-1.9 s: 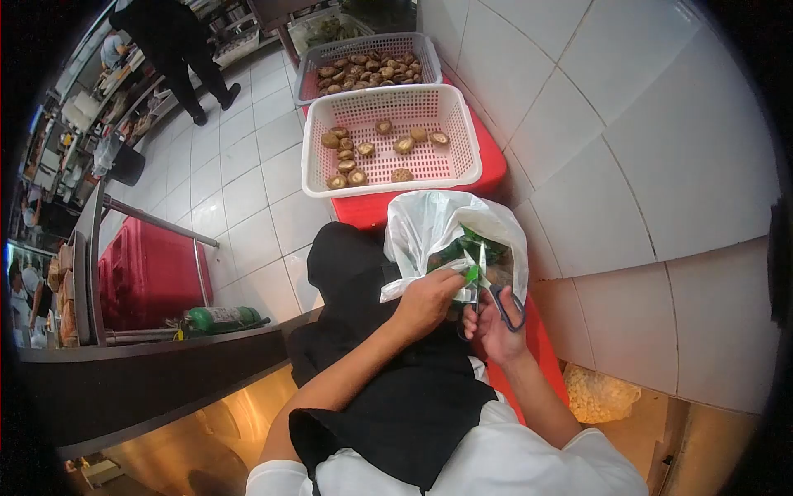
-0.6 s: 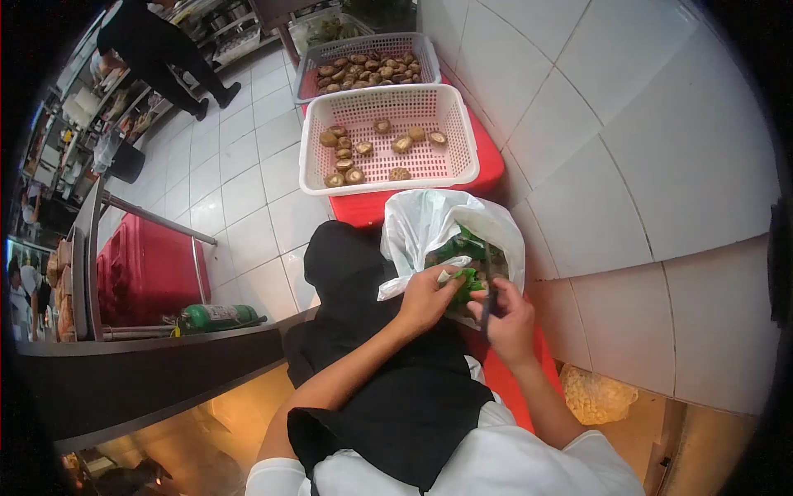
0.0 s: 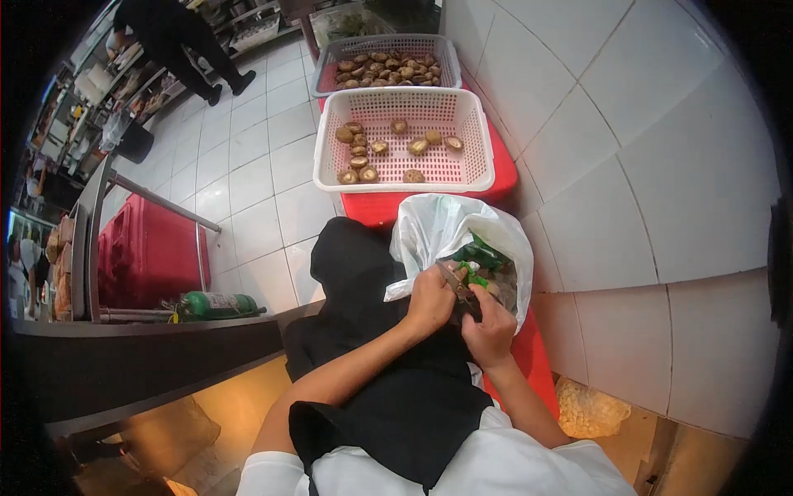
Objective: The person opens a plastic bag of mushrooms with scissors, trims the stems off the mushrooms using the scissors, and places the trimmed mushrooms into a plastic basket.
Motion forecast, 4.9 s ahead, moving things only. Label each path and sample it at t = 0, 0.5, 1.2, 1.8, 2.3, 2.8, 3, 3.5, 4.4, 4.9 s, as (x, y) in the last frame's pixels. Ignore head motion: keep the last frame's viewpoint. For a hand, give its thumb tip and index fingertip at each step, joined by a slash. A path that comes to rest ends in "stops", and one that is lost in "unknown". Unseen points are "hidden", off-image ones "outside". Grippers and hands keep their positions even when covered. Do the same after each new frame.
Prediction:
dark-handled scissors: (463, 295) (463, 303) (491, 318) (501, 330) (508, 302) (512, 313) (493, 322) (492, 308) (497, 325) (506, 326)
brown shiitake mushroom: hidden hidden hidden hidden hidden (471, 265) (462, 263) (465, 269) (462, 258) (358, 149)
left hand: (461, 270)/(461, 273) (439, 242)/(440, 245) (459, 282)/(473, 266) (457, 308)/(446, 304) (482, 318)/(475, 307) (469, 274)/(471, 251) (466, 266)/(467, 253) (462, 285)/(469, 252) (460, 264)/(461, 247) (463, 281)/(463, 276)
right hand: (472, 312)/(474, 287) (465, 316)/(465, 293) (479, 323)/(492, 306) (494, 333)/(504, 317) (501, 311)/(514, 296) (496, 314)/(501, 296) (484, 329)/(489, 314) (490, 325)/(503, 300) (488, 340)/(494, 319) (494, 329)/(498, 311)

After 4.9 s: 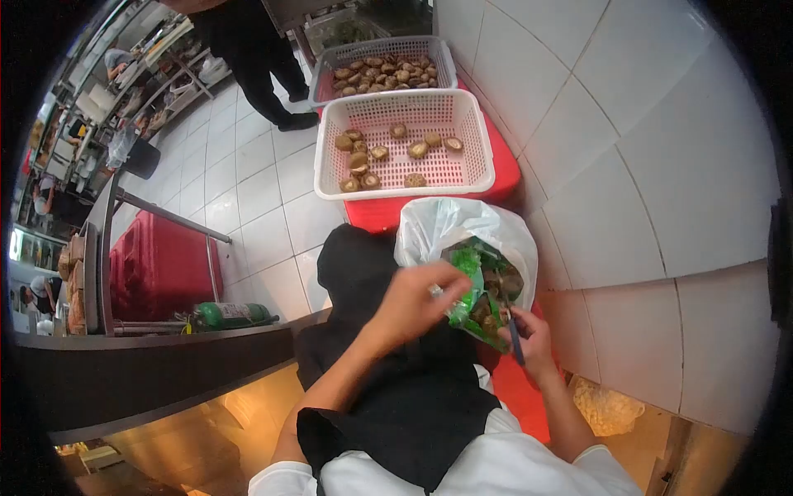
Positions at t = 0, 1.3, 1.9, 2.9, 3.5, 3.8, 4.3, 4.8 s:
dark-handled scissors: (512, 327) (499, 314) (495, 312) (487, 323) (508, 319) (482, 318) (480, 312) (479, 312)
brown shiitake mushroom: hidden (450, 261) (464, 275) (462, 293) (436, 268) (449, 266) (460, 273) (457, 273)
left hand: (462, 285)/(462, 280) (437, 252)/(457, 246) (459, 261)/(467, 274) (463, 264)/(465, 300) (423, 246)/(447, 257) (440, 270)/(451, 244) (457, 289)/(470, 255) (451, 287)/(463, 254)
right hand: (499, 331)/(504, 312) (488, 327)/(504, 298) (498, 330)/(505, 300) (490, 341)/(496, 315) (494, 330)/(509, 306) (470, 336)/(487, 309) stops

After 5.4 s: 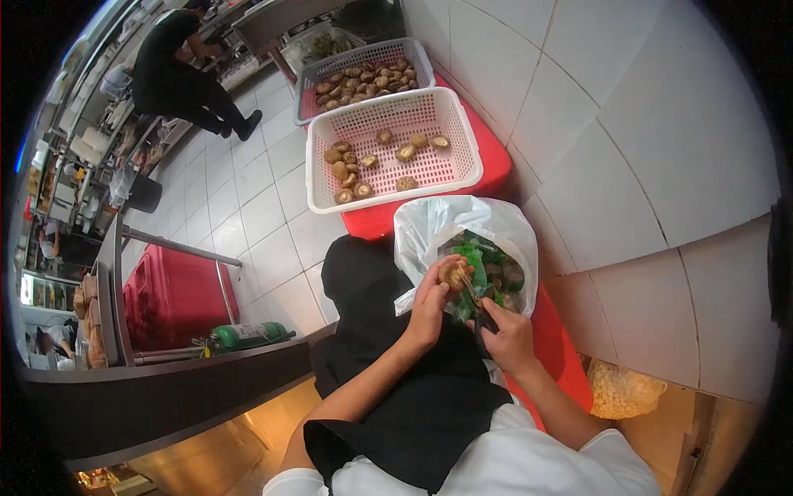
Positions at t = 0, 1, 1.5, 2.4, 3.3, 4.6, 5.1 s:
dark-handled scissors: (478, 310) (487, 320) (486, 323) (505, 316) (526, 311) (517, 307) (490, 314)
brown shiitake mushroom: (455, 275) (457, 282) (455, 283) hidden (374, 194) stops
brown shiitake mushroom: hidden hidden hidden hidden hidden (480, 292) (458, 268)
left hand: (446, 288)/(458, 255) (455, 298)/(465, 267) (449, 301)/(466, 266) (553, 402)/(586, 368) (499, 340)/(500, 336) (476, 295)/(477, 283) (450, 271)/(461, 245)
right hand: (471, 324)/(482, 299) (484, 327)/(475, 327) (485, 330)/(472, 329) (501, 312)/(488, 310) (519, 298)/(513, 294) (507, 304)/(503, 300) (481, 332)/(496, 306)

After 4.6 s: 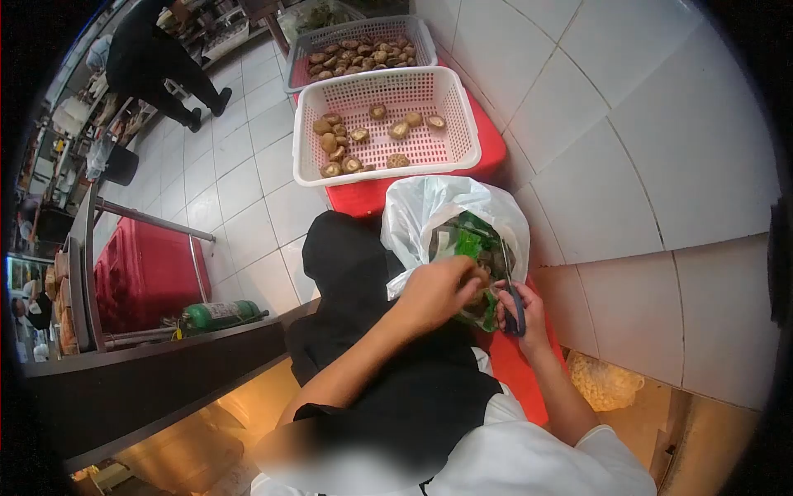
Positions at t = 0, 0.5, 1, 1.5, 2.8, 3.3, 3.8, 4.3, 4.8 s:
dark-handled scissors: (511, 295) (485, 301) (486, 300) (484, 304) (501, 306) (515, 297) (343, 292) hidden (140, 422)
brown shiitake mushroom: (477, 278) (456, 251) (459, 259) (462, 270) hidden hidden hidden hidden hidden
left hand: (473, 281)/(473, 268) (448, 254)/(459, 228) (450, 268)/(468, 232) (456, 267)/(475, 246) (422, 172)/(399, 136) (483, 305)/(482, 297) (484, 297)/(480, 292) (474, 310)/(475, 294) (463, 287)/(461, 279)
right hand: (500, 292)/(496, 287) (475, 319)/(491, 293) (485, 317)/(494, 287) (483, 320)/(490, 292) (486, 311)/(486, 297) (504, 291)/(505, 283) (368, 309)/(324, 267) outside/(123, 483) (194, 459)/(118, 430)

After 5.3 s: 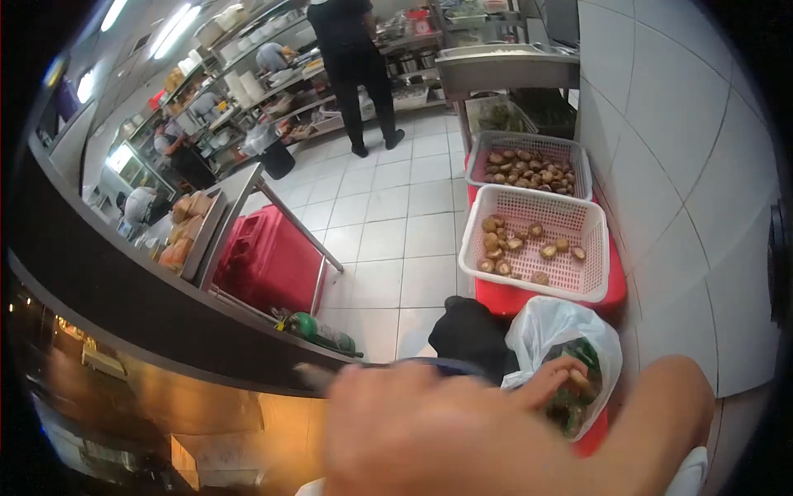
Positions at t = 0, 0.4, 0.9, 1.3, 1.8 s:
dark-handled scissors: (403, 370) (629, 378) (572, 409) (565, 412) (557, 425)
brown shiitake mushroom: (576, 379) (566, 375) (557, 369) (555, 377) (556, 383)
left hand: (567, 369)/(579, 365) (556, 366)/(566, 367) (555, 379)/(565, 355) (552, 387)/(566, 365) (555, 392)/(565, 373)
right hand: (402, 380)/(335, 324) (620, 393)/(625, 365) (564, 425)/(579, 404) (560, 424)/(573, 400) (552, 430)/(566, 410)

